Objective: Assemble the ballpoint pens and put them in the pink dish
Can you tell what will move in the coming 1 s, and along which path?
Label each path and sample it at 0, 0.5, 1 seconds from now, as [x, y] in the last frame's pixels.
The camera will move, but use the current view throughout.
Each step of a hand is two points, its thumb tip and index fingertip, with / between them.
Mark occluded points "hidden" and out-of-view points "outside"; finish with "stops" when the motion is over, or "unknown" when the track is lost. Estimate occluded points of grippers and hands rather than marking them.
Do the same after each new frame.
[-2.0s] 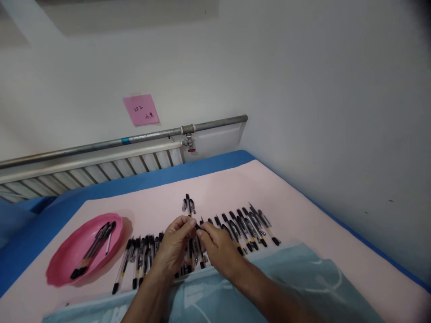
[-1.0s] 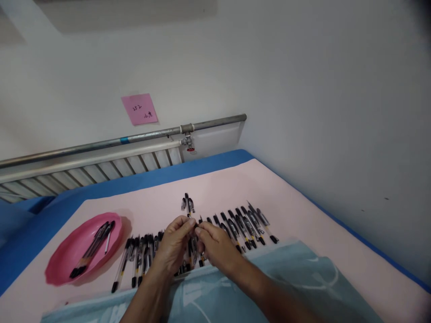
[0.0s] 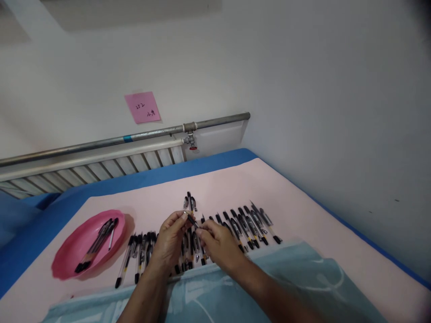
clear pen with black grip: [198, 227] [198, 227] [212, 209]
left hand: [188, 214]/[189, 213] [187, 214]/[189, 213] [181, 205]/[180, 207]
right hand: [200, 229]/[201, 237] [198, 229]/[201, 237] [212, 212]/[215, 219]

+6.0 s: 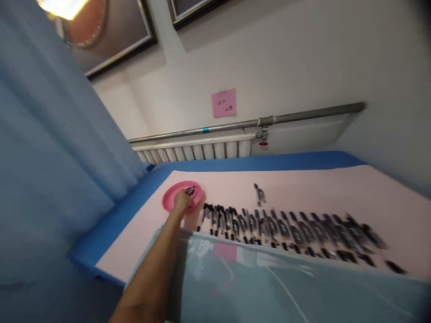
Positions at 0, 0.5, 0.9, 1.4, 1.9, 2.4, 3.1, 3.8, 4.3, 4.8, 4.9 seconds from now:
clear pen barrel with black grip: [258, 193] [258, 193] [258, 193] [267, 178] [296, 177] [295, 177] [261, 190] [260, 191] stops
thin black ink refill: hidden hidden hidden hidden hidden [257, 195] [234, 176] [233, 176] [234, 176] [239, 177] [247, 179]
left hand: [192, 193]/[193, 195] [224, 191]/[224, 189] [258, 197]/[255, 197] [269, 185]/[264, 188] [260, 184]/[254, 186] [260, 186]/[259, 186] [229, 173]/[229, 174] [230, 172]/[228, 174] [232, 172]/[229, 174] [239, 173]/[235, 176] [246, 175]/[242, 178]

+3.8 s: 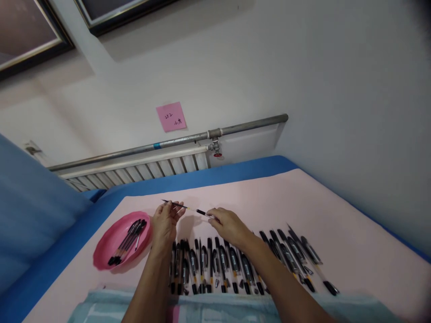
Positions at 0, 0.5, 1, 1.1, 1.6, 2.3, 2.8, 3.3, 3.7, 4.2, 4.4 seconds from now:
clear pen barrel with black grip: [208, 215] [207, 216] [206, 215] [205, 214] [229, 194] [222, 204] [226, 199] [208, 206] [197, 234] [205, 241] [208, 244]
clear pen cap with black clip: [216, 216] [216, 216] [216, 216] [216, 216] [216, 216] [193, 211] [214, 217] [166, 217] [167, 227] [171, 229] [173, 230]
thin black ink refill: [176, 205] [176, 205] [181, 206] [189, 207] hidden hidden hidden hidden hidden hidden hidden
small silver pen tip cone: hidden hidden hidden hidden [219, 225] [219, 225] [201, 218] [181, 210] [174, 219] [181, 227] [185, 229]
left hand: [172, 200]/[171, 203] [173, 201]/[171, 203] [179, 201]/[177, 204] [186, 203]/[184, 206] [212, 211]/[211, 213] [198, 211]/[195, 212] [221, 221]/[215, 219] [178, 209]/[178, 208] [175, 219]/[175, 216] [180, 224]/[182, 221] [183, 227]/[186, 224]
right hand: [212, 219]/[204, 216] [212, 219]/[206, 216] [211, 217]/[206, 216] [209, 217]/[203, 215] [229, 196]/[225, 196] [220, 204]/[217, 206] [225, 200]/[222, 202] [204, 209]/[201, 211] [189, 241]/[189, 246] [196, 245]/[195, 250] [201, 247]/[201, 255]

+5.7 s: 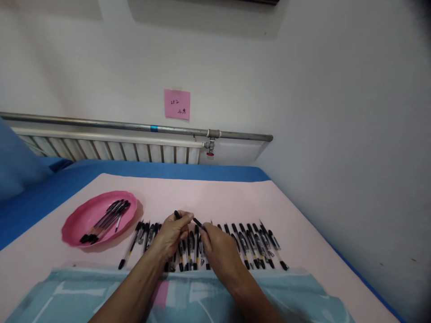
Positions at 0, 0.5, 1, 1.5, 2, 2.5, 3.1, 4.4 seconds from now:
left hand: [195, 213]/[187, 216] [197, 215]/[190, 220] [191, 210]/[195, 210] [192, 210]/[185, 218] [194, 211]/[188, 217] [194, 212]/[188, 217] [194, 211]/[193, 212] [176, 199]/[184, 202]
right hand: [203, 229]/[202, 234] [203, 231]/[201, 241] [199, 228]/[195, 235] [197, 232]/[198, 244] [199, 231]/[199, 244] [198, 230]/[197, 243] [199, 230]/[197, 242] [198, 225]/[195, 234]

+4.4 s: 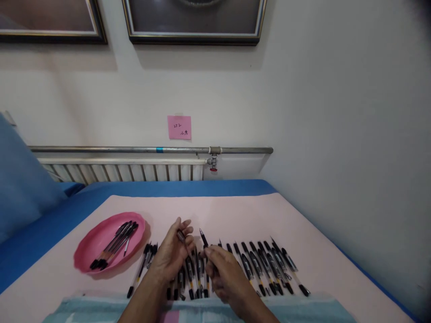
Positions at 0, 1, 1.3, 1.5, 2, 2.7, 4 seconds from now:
clear pen barrel with black grip: [207, 247] [198, 255] [203, 252] [205, 255] [202, 255] [156, 227] hidden
clear pen cap with black clip: [182, 237] [186, 236] [193, 238] [195, 240] [196, 242] [151, 215] hidden
clear pen barrel with black grip: [139, 270] [139, 270] [139, 270] [139, 270] [139, 270] [139, 270] [136, 258]
left hand: [183, 219]/[191, 222] [183, 224]/[187, 223] [195, 228]/[200, 232] [198, 230]/[205, 237] [201, 234]/[206, 243] [157, 219]/[166, 220] [132, 269]/[134, 273]
right hand: [206, 246]/[203, 255] [200, 259]/[201, 272] [205, 258]/[200, 249] [208, 260]/[202, 243] [208, 261]/[201, 247] [209, 247]/[209, 239] [162, 255]/[160, 252]

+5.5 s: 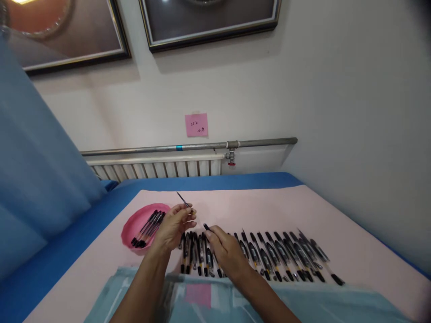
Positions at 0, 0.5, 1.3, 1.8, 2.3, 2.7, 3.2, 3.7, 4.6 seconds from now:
thin black ink refill: [186, 204] [187, 212] [187, 215] [188, 215] [198, 219] hidden hidden hidden hidden
left hand: [192, 209]/[190, 205] [193, 215]/[191, 214] [194, 216]/[190, 217] [195, 217]/[191, 218] [204, 224]/[205, 223] [174, 231]/[175, 235] [178, 237]/[178, 235] [180, 239]/[179, 245] [183, 234]/[182, 239]
right hand: [208, 231]/[208, 243] [207, 233]/[207, 243] [207, 234]/[207, 245] [209, 235]/[209, 241] [209, 233]/[205, 236] [211, 229]/[210, 234] [210, 231]/[208, 236] [209, 232]/[207, 237] [208, 233]/[209, 241]

